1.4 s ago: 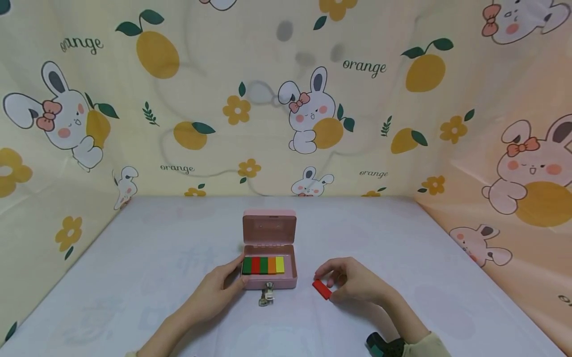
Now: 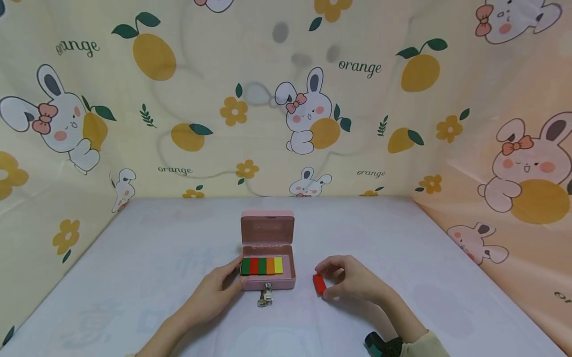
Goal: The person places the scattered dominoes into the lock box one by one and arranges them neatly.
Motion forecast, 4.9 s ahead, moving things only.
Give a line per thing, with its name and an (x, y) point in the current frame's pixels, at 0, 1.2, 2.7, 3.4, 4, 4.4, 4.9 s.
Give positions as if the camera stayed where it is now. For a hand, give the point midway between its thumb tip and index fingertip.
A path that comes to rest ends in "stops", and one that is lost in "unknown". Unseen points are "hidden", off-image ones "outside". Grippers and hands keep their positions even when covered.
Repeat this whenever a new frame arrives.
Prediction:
red domino: (319, 285) (298, 255) (283, 265) (286, 263) (287, 264) (287, 264) hidden
right hand: (322, 282) (301, 253) (285, 265) stops

